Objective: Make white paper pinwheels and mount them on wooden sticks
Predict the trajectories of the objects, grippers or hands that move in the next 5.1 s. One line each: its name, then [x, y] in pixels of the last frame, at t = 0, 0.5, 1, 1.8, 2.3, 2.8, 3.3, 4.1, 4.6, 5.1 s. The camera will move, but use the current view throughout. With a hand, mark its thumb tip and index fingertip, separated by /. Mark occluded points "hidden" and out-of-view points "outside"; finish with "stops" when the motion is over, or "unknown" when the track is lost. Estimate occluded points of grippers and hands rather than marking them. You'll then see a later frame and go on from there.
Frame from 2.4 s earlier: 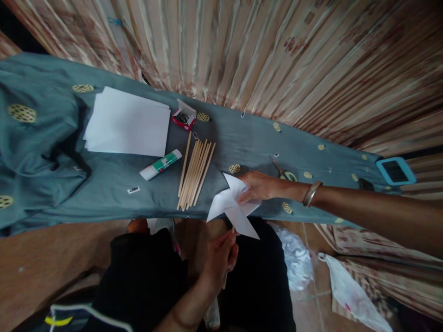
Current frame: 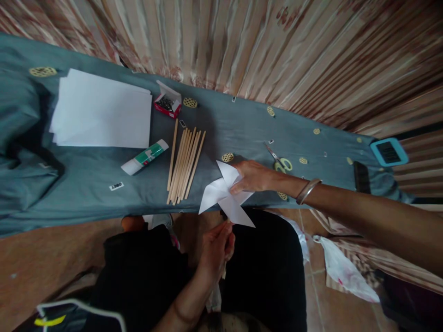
white paper pinwheel on a wooden stick: [228, 195] [228, 194] [229, 194] [234, 190] [235, 155] [249, 132] [258, 137] [258, 136] [264, 141] [265, 139]
left hand: [237, 222]/[234, 230] [234, 220]/[238, 225] [235, 220]/[236, 222] [235, 224]/[237, 219] [240, 192]/[239, 186] [252, 170]/[247, 166] [255, 172]/[246, 168] stops
right hand: [233, 193]/[231, 187] [233, 193]/[230, 188] [233, 193]/[228, 187] [242, 190]/[238, 178] [286, 133]/[282, 133] [284, 140]/[282, 124] [279, 147]/[273, 133] [281, 143]/[275, 130] [278, 142]/[276, 137] [276, 146]/[272, 138]

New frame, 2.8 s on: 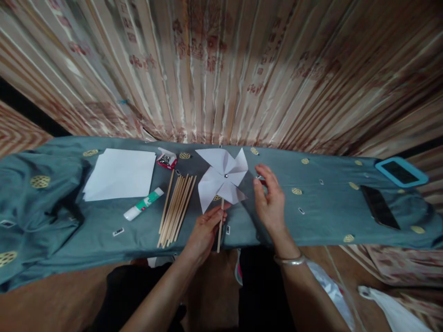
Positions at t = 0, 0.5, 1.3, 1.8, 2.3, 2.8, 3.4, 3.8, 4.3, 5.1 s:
white paper pinwheel on a wooden stick: [225, 178] [233, 181] [233, 180] [238, 183] [238, 183] [238, 184] [233, 182] [233, 183] [238, 185] [222, 169]
left hand: [228, 211]/[228, 206] [231, 213]/[228, 208] [229, 213]/[225, 208] [232, 214]/[228, 210] [232, 214]/[228, 209] [232, 214]/[229, 210] [229, 213]/[226, 208] [230, 215]/[227, 211] [231, 216]/[228, 214] [223, 202]/[219, 198]
right hand: [255, 181]/[252, 168] [256, 187]/[248, 175] [252, 184]/[249, 173] [246, 186]/[249, 179] [244, 189]/[244, 181] [241, 191]/[243, 188] [241, 187]/[240, 183] [265, 176]/[268, 168] [260, 180]/[254, 179] [261, 179]/[257, 180]

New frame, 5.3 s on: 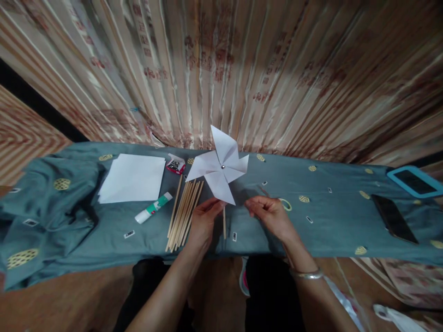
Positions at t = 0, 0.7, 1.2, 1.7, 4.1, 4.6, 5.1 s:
white paper pinwheel on a wooden stick: [222, 169] [206, 164] [235, 146] [280, 174] hidden [335, 176] [335, 176]
left hand: [227, 201]/[222, 198] [217, 197]/[213, 193] [222, 200]/[218, 195] [227, 209]/[225, 210] [229, 220]/[232, 226] unknown
right hand: [246, 200]/[248, 211] [218, 221]/[216, 221] [234, 207]/[230, 209] [284, 229]/[279, 230] unknown

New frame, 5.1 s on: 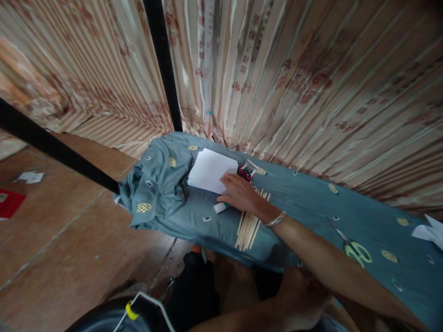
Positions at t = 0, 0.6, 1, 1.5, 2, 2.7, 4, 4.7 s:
square sheet of white paper: [213, 171] [217, 165] [325, 187] [303, 232] [311, 236] [299, 234] [287, 230] [291, 230]
right hand: [220, 196]/[221, 183] [233, 180]/[229, 182] [363, 216]/[351, 200] [319, 269]/[307, 250] [327, 274]/[315, 258] [316, 237]/[312, 225] [298, 226]/[294, 216] [314, 240]/[326, 226]

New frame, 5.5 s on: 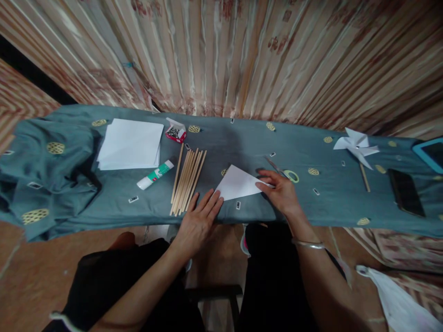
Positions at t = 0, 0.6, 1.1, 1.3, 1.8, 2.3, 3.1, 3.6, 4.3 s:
square sheet of white paper: [237, 184] [239, 182] [239, 188] [240, 187] [232, 187] [246, 193] [235, 187] [235, 184] [232, 182]
left hand: [214, 219]/[224, 199] [229, 218]/[238, 197] [228, 217]/[235, 194] [230, 206]/[224, 178] [223, 203]/[236, 196] [224, 205]/[237, 202] [223, 197]/[225, 185] [227, 204]/[236, 192] [236, 210]/[240, 192]
right hand: [257, 183]/[257, 173] [254, 198]/[253, 184] [257, 193]/[257, 183] [253, 193]/[255, 178] [233, 223]/[237, 191] [268, 202]/[260, 195] [247, 190]/[246, 180] [244, 185]/[246, 174] [244, 180]/[245, 172]

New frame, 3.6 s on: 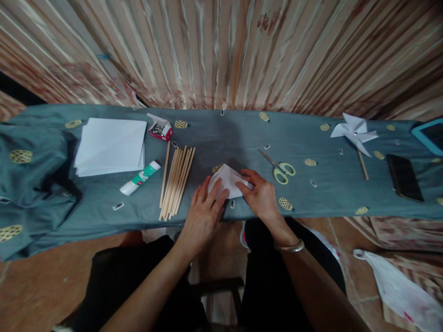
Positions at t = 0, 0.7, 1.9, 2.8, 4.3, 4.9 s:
square sheet of white paper: [227, 183] [224, 180] [225, 181] [229, 183] [227, 169] [218, 158]
left hand: [220, 205]/[228, 191] [230, 210]/[233, 191] [231, 211]/[232, 191] [216, 218]/[214, 195] [217, 182]/[214, 181] [199, 166]/[198, 162]
right hand: [237, 183]/[239, 171] [237, 178]/[238, 168] [235, 182]/[241, 167] [253, 187]/[262, 171] [281, 175]/[278, 163] [282, 178]/[281, 171]

